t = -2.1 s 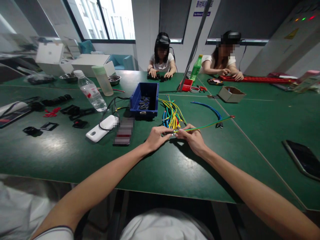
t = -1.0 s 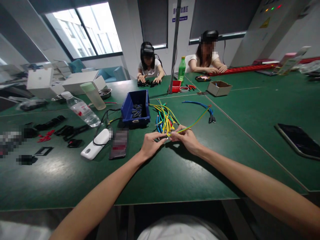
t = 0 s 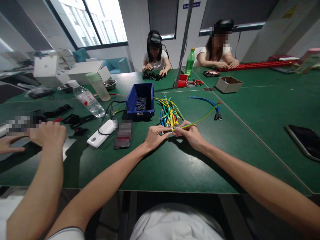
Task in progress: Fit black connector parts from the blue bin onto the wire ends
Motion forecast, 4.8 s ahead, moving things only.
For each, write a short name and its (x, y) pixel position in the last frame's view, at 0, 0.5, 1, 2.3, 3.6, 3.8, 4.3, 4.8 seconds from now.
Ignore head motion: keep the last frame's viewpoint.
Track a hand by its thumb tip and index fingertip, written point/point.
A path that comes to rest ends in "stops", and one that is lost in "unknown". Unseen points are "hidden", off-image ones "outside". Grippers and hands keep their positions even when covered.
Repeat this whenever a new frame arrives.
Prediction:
yellow-green wire: (199, 121) (201, 121) (198, 119) (198, 119) (198, 119) (197, 116) (205, 108) (220, 104)
black connector sleeve: (166, 131) (168, 132) (167, 131) (166, 132) (166, 132) (167, 131) (181, 126) (210, 127)
left hand: (171, 133)/(173, 129) (171, 134)/(173, 130) (171, 134)/(173, 130) (171, 134)/(172, 130) (172, 134)/(172, 129) (172, 134)/(173, 129) (175, 137)/(174, 125) (183, 127)/(178, 113)
right hand: (176, 128)/(180, 128) (176, 129)/(180, 129) (176, 128)/(180, 129) (175, 128)/(179, 129) (174, 128)/(177, 128) (174, 128)/(177, 127) (187, 120)/(190, 113) (214, 118)/(217, 116)

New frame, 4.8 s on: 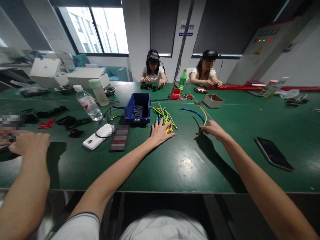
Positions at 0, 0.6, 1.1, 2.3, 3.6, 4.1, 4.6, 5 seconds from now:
black connector sleeve: (197, 135) (202, 135) (205, 134) stops
yellow-green wire: hidden hidden (162, 107) (162, 93) (171, 94) (174, 100) (178, 105) (181, 109)
left hand: (175, 135)/(171, 121) (175, 128)/(170, 120) (168, 120)/(164, 117) (138, 112)/(139, 109) (158, 133)/(160, 130) (159, 137)/(161, 135) stops
right hand: (200, 128)/(203, 127) (189, 117)/(192, 114) (172, 116)/(174, 117) (170, 99)/(171, 102) (176, 107)/(173, 112) (178, 114)/(175, 119) unknown

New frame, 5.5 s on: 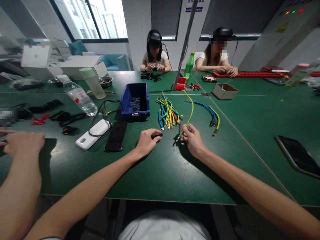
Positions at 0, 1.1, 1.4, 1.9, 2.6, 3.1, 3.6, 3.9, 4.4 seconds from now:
yellow-green wire: (193, 109) (200, 111) (201, 112) (208, 110) (209, 113) stops
black connector sleeve: (158, 136) (163, 137) stops
left hand: (161, 138)/(163, 135) (164, 139)/(165, 137) (166, 140)/(165, 138) (167, 140)/(166, 139) (166, 140)/(164, 140) stops

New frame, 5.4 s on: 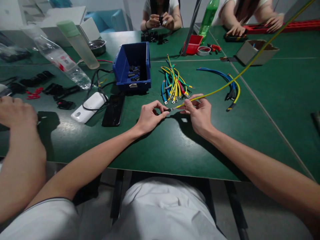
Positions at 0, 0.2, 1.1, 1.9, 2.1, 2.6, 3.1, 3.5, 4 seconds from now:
yellow-green wire: (235, 79) (233, 80) (235, 76) (234, 75) (234, 75) (233, 75) (232, 76) (232, 76) (234, 72)

